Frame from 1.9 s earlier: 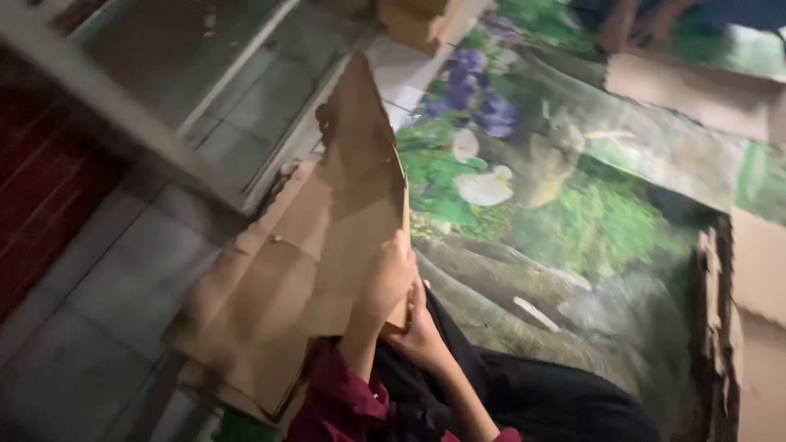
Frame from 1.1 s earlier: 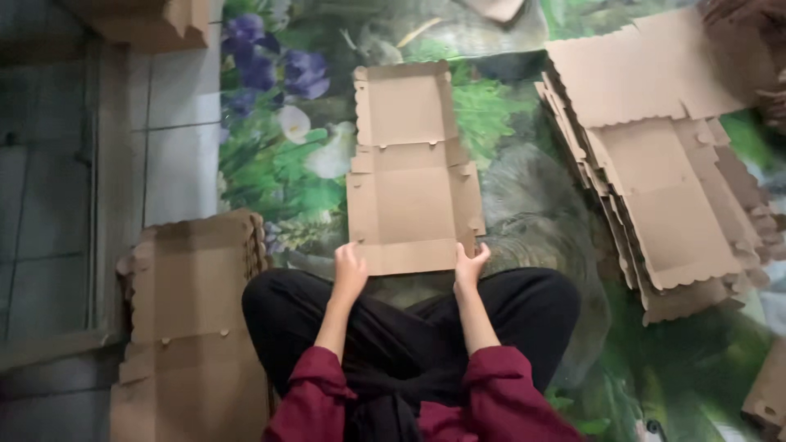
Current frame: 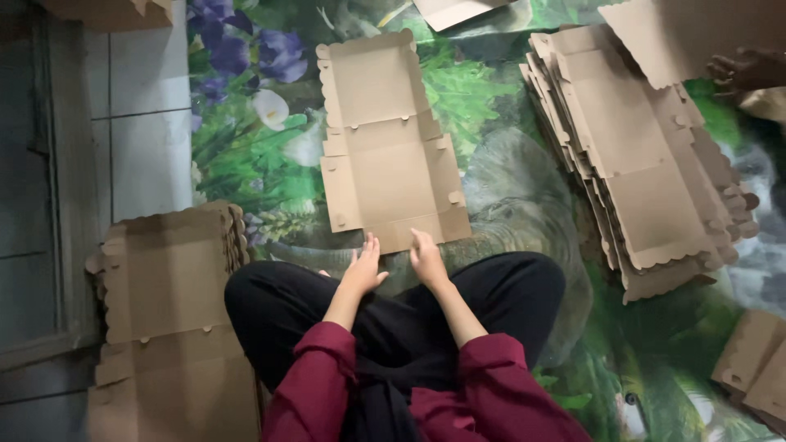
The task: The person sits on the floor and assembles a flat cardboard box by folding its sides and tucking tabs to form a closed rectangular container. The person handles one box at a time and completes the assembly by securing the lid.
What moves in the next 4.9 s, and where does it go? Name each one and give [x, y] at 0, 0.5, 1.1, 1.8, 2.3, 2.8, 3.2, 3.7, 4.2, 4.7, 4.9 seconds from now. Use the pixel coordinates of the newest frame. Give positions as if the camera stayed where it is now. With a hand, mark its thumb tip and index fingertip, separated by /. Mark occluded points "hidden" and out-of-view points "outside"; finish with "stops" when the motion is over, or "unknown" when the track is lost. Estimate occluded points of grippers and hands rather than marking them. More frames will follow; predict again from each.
brown cardboard box blank with scalloped lid: [384, 144] [385, 142] [380, 139] [383, 143] [379, 157] [379, 155] [382, 152] [383, 158] [379, 159] [378, 163] [377, 165]
left hand: [387, 275]/[377, 239] [385, 268]/[378, 240] [389, 254]/[373, 221] [393, 247]/[387, 248] [363, 236]/[351, 223] [390, 229]/[377, 204] [404, 233]/[388, 209] [398, 238]/[389, 213] [396, 228]/[381, 209] [375, 235]/[368, 228] [376, 241]/[363, 234]
right hand: [413, 249]/[411, 226] [456, 236]/[456, 218] [435, 254]/[428, 222] [406, 256]/[392, 238] [419, 265]/[397, 261] [419, 276]/[391, 255] [418, 277]/[389, 266] [433, 213]/[433, 195] [460, 194]/[481, 169] [419, 227]/[422, 195] [419, 229]/[423, 197]

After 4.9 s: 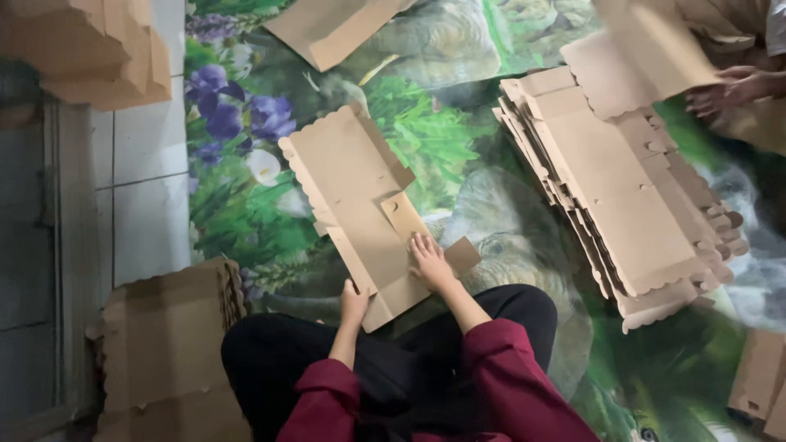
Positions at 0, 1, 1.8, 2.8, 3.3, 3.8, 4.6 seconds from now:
brown cardboard box blank with scalloped lid: [365, 212] [369, 196] [379, 212] [393, 233] [392, 226] [393, 233] [400, 220]
left hand: [369, 286]/[356, 280] [351, 280]/[344, 278] [329, 279]/[325, 274] [339, 287]/[340, 274] [348, 300]/[345, 280] [347, 300]/[344, 280] [343, 281]/[345, 277]
right hand: [409, 272]/[411, 240] [360, 311]/[354, 289] [457, 280]/[447, 263] [404, 281]/[394, 271] [398, 260]/[404, 249] [400, 278]/[389, 267] [372, 277]/[363, 265]

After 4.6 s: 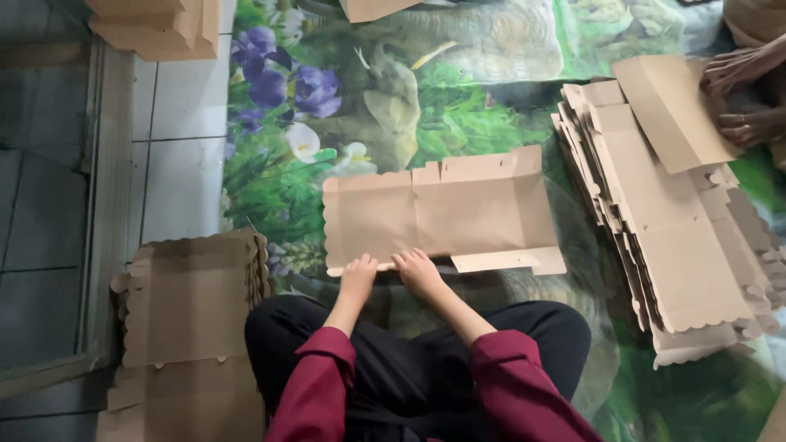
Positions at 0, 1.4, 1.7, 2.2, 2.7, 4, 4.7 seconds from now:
brown cardboard box blank with scalloped lid: [437, 216] [436, 214] [433, 215] [434, 213] [415, 182] [391, 188] [389, 187]
left hand: [369, 270]/[372, 267] [371, 283]/[354, 254] [348, 261]/[346, 246] [337, 273]/[339, 273] [343, 278]/[343, 271] [367, 295]/[359, 279] [361, 276]/[355, 270]
right hand: [401, 271]/[392, 257] [403, 277]/[390, 258] [414, 262]/[403, 248] [440, 269]/[434, 261] [440, 222]/[434, 202] [451, 279]/[451, 269] [446, 278]/[450, 265]

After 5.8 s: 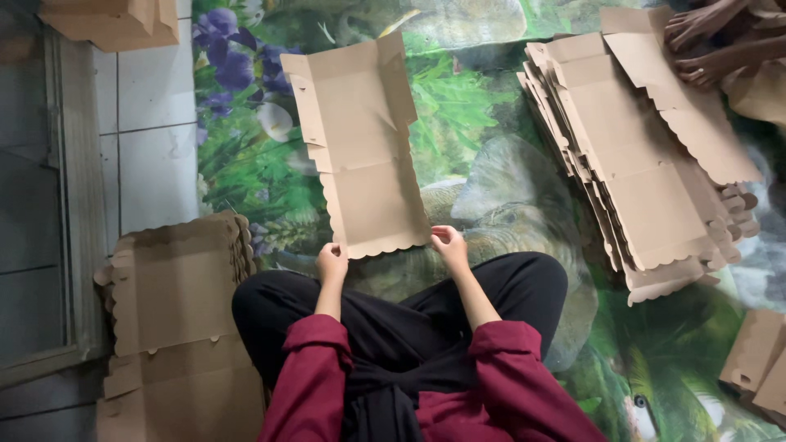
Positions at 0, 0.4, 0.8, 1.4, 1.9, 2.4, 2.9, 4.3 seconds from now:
brown cardboard box blank with scalloped lid: [361, 150] [361, 150] [362, 150] [362, 148] [377, 152] [385, 162] [382, 178] [384, 168]
left hand: [343, 248]/[341, 246] [345, 254]/[342, 244] [351, 254]/[347, 244] [356, 255]/[340, 242] [372, 257]/[346, 252] [331, 214]/[317, 225] [343, 223]/[341, 219] [241, 297]/[233, 287]
right hand: [431, 236]/[433, 226] [428, 239]/[430, 227] [435, 238]/[431, 228] [424, 246]/[429, 247] [424, 236]/[436, 220] [482, 230]/[480, 220] [491, 221]/[486, 222] [441, 158]/[445, 158]

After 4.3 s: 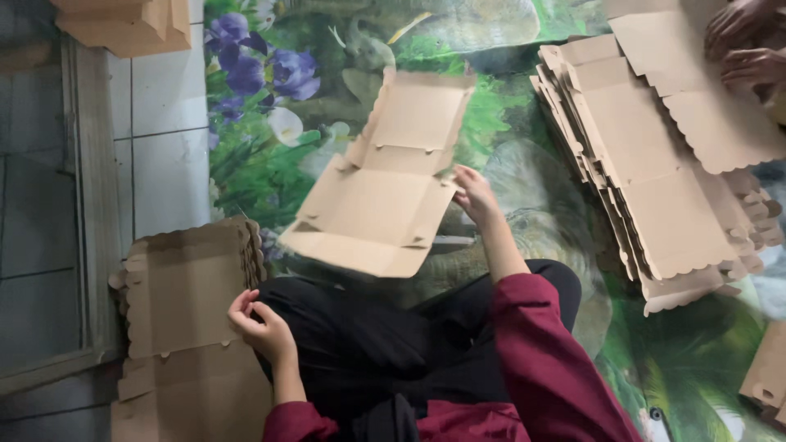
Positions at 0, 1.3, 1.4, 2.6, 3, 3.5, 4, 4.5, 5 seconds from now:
brown cardboard box blank with scalloped lid: [395, 174] [408, 165] [409, 165] [399, 164] [397, 160] [395, 161] stops
left hand: [252, 304]/[245, 294] [358, 244]/[341, 237] [359, 242]/[345, 237] [369, 250]/[364, 251] [372, 242]/[368, 243] [372, 243]/[368, 244] [370, 242]/[367, 244] [373, 239]/[370, 241] [367, 236]/[355, 243]
right hand: [452, 165]/[457, 164] [364, 281]/[368, 259] [361, 282]/[367, 259] [383, 234]/[387, 233] [372, 235]/[376, 232] [367, 234]/[369, 234] [365, 239]/[367, 234] [369, 243]/[371, 236] [365, 245]/[371, 245]

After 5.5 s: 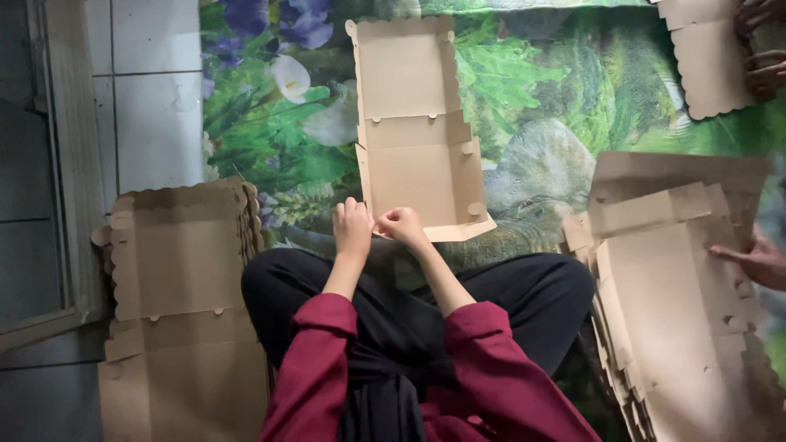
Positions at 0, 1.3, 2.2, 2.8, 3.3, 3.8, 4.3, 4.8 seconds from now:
brown cardboard box blank with scalloped lid: [410, 134] [403, 149] stops
left hand: [369, 217]/[362, 216] [347, 231]/[343, 226] [454, 251]/[456, 249] [438, 229]/[430, 225] [438, 232]/[433, 228] [432, 239]/[429, 229] stops
right hand: [376, 222]/[378, 223] [472, 218]/[477, 216] [457, 227]/[462, 220] [442, 233]/[445, 227] [432, 236]/[440, 232] stops

